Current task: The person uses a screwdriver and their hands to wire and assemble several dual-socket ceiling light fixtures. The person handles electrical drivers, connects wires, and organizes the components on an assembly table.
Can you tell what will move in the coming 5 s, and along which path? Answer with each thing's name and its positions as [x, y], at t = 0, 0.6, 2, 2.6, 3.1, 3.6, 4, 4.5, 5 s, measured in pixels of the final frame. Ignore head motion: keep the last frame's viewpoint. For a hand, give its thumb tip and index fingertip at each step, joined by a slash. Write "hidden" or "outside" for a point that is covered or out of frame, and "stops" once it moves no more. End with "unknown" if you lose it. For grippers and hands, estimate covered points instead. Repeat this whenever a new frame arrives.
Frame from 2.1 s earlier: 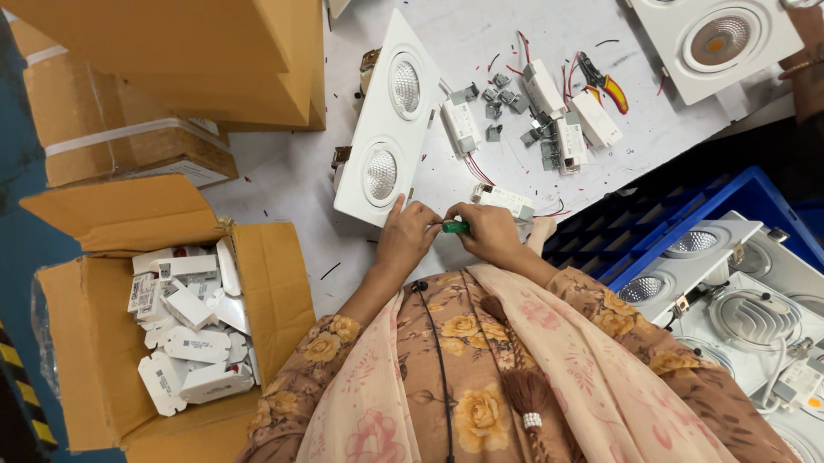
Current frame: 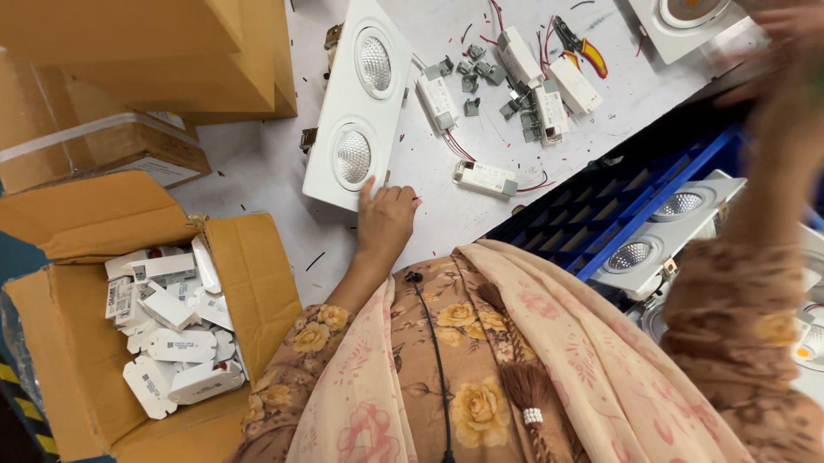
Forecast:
green-handled screwdriver: hidden [489, 213] [496, 185] [485, 193] [480, 201] [478, 209] [484, 215] [478, 221] [500, 200]
white LED driver with wires: [487, 179] [482, 185] [458, 207] stops
right hand: [766, 45]/[734, 50] [491, 197]/[475, 176] [492, 184]/[502, 170] [479, 195]/[486, 184] [468, 203]/[476, 194] [465, 212]/[470, 200] [470, 218]/[478, 208] [463, 223]/[473, 214] [486, 202]/[496, 191]

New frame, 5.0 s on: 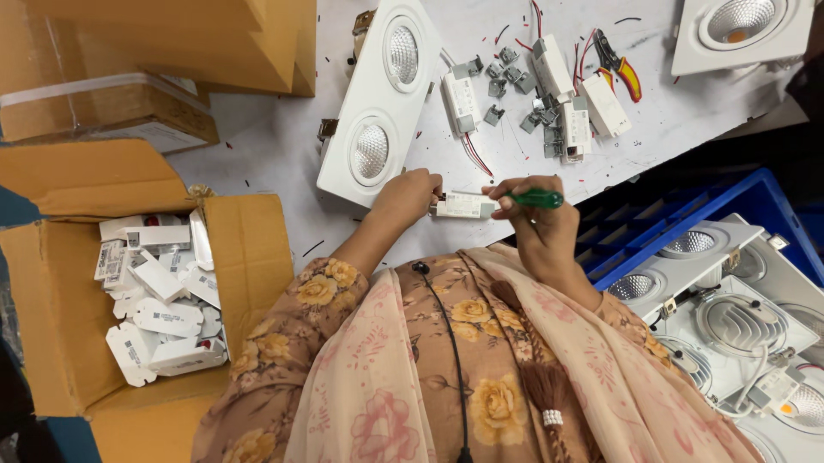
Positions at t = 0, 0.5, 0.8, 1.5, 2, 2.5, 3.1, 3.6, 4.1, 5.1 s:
green-handled screwdriver: [518, 198] [510, 184] [508, 185] [507, 184] [500, 183] [499, 183] [496, 185] [495, 187] [497, 191] [497, 193]
right hand: [503, 198]/[514, 188] [500, 185]/[512, 175] [499, 186]/[511, 175] [496, 186]/[508, 175] [488, 186]/[501, 173] [485, 186]/[499, 173] [482, 189]/[497, 176] [480, 191]/[494, 178] [479, 193]/[493, 182] [483, 200]/[493, 185]

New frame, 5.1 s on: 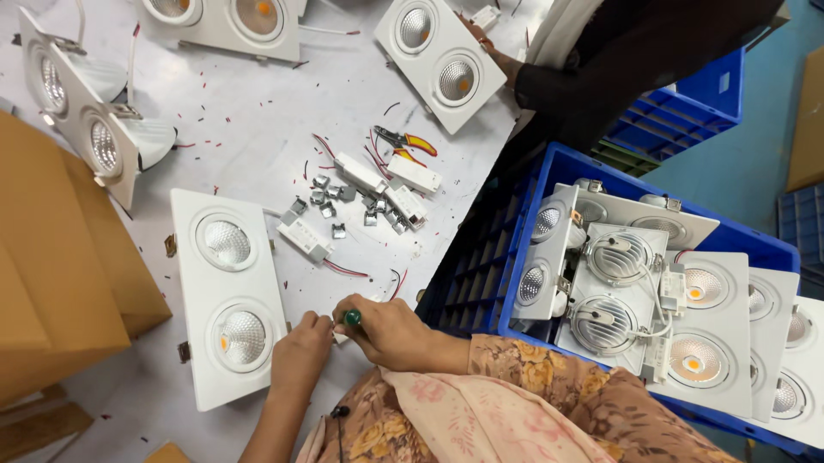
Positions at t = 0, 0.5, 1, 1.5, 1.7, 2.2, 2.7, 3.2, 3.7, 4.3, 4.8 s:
green-handled screwdriver: [349, 318] [345, 333] [342, 323] [338, 333] [338, 330] [339, 328] [345, 323] [356, 292] [369, 269] [346, 295] [346, 295]
white LED driver with wires: [345, 333] [340, 343] [349, 330] [349, 330] [347, 329] [348, 330] [346, 327] [351, 322] [350, 317] [347, 342] [339, 348]
left hand: [328, 330]/[323, 331] [328, 336]/[320, 334] [310, 345]/[315, 339] [313, 342]/[320, 338] [314, 343]/[324, 334] [315, 343]/[319, 346] [317, 342]/[317, 346] [313, 336]/[318, 334] [315, 334]/[316, 330] [323, 350]/[317, 340] [310, 362]/[304, 353]
right hand: [340, 331]/[341, 314] [341, 341]/[336, 327] [347, 323]/[348, 309] [342, 330]/[340, 318] [341, 329]/[340, 318] [343, 328]/[341, 316] [344, 326]/[343, 316] [358, 292]/[360, 276] [380, 280]/[376, 260] [345, 275]/[339, 259] [325, 267]/[324, 258]

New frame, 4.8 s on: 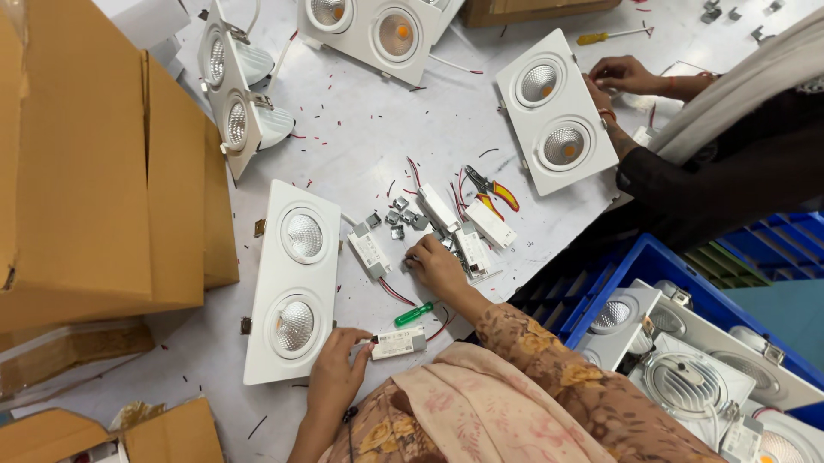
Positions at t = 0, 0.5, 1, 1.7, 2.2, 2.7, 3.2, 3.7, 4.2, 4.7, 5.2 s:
white LED driver with wires: [398, 342] [381, 345] [393, 326] [400, 324] [402, 319] [403, 320] [409, 323] [396, 337] [385, 331] [383, 336] [385, 324]
small grey terminal cover: hidden [378, 323] [375, 323] [395, 321] [391, 320] [390, 322] [384, 326] [378, 329] [372, 333] [368, 340] [370, 327]
left hand: [369, 344]/[367, 334] [361, 326]/[365, 319] [367, 324]/[368, 317] [313, 339]/[310, 328] [329, 345]/[325, 332] [347, 348]/[344, 337] [353, 363]/[353, 353] [373, 369]/[365, 336] [379, 349]/[371, 324] [370, 345]/[370, 326] [372, 334]/[373, 320]
right hand: [407, 264]/[408, 256] [373, 331]/[371, 318] [385, 326]/[380, 314] [395, 332]/[391, 314] [394, 329]/[388, 313] [395, 330]/[388, 316] [397, 337]/[390, 323] [381, 345]/[382, 325] [379, 346]/[377, 324] [372, 346]/[378, 327] [374, 333]/[381, 318]

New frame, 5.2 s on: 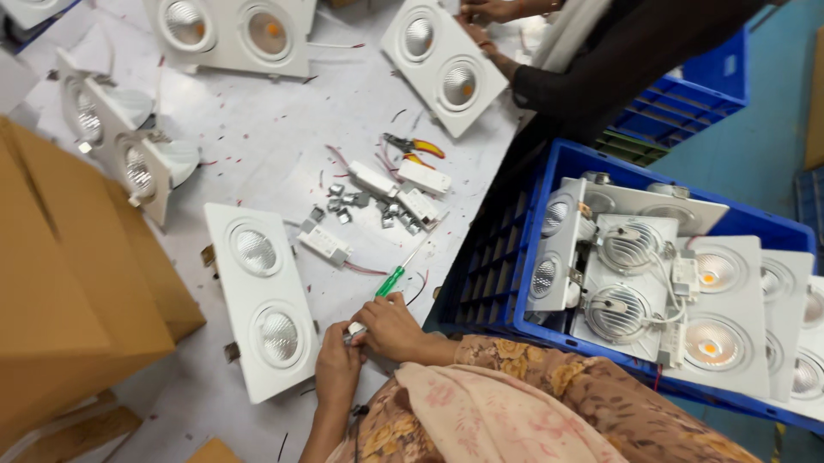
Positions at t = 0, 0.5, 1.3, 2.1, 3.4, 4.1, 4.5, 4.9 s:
white dual-socket light fixture: [264, 298] [264, 298] [264, 298] [264, 298] [256, 287] [267, 298] [304, 254] [266, 186]
white LED driver with wires: [363, 327] [362, 334] [360, 332] [362, 330] [373, 315] [366, 316] [274, 363] [418, 255]
left hand: [354, 342]/[350, 327] [353, 347]/[350, 335] [354, 341]/[349, 332] [356, 344]/[346, 332] [246, 293]/[223, 289] [247, 332]/[239, 335] [265, 314]/[237, 312] [274, 194]/[287, 185]
right hand: [355, 340]/[356, 323] [354, 345]/[355, 329] [350, 342]/[356, 326] [351, 344]/[358, 325] [390, 321]/[379, 300] [387, 318]/[379, 293] [423, 207]/[402, 135] [388, 223]/[359, 169]

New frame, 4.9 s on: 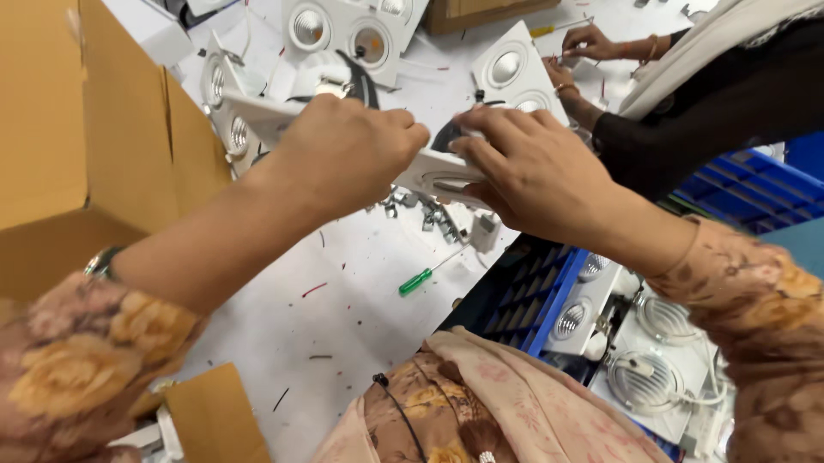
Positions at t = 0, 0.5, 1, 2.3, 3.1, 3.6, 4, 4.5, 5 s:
white dual-socket light fixture: [373, 144] [467, 48] [475, 65] [452, 113] [452, 105] stops
white LED driver with wires: [484, 233] [524, 174] [514, 172] [495, 206] stops
white LED driver with wires: hidden [408, 92] hidden [474, 53] [463, 51] stops
white dual-socket light fixture: [229, 109] [229, 109] [229, 109] [229, 109] [177, 73] [206, 74] [280, 166] [277, 256] [296, 284]
left hand: [383, 148]/[395, 142] [464, 30]/[472, 27] [479, 51]/[480, 49] [474, 249]/[479, 221] [227, 88]/[215, 90] [236, 103]/[225, 108] [280, 202]/[262, 204] [289, 277]/[267, 268] [336, 306]/[331, 292]
right hand: [469, 194]/[459, 141] [514, 94]/[521, 47] [503, 104]/[512, 76] [483, 135]/[490, 113] [428, 326]/[415, 310] [426, 314]/[417, 303] [414, 297]/[411, 290] [413, 288]/[402, 279] [414, 291]/[403, 279]

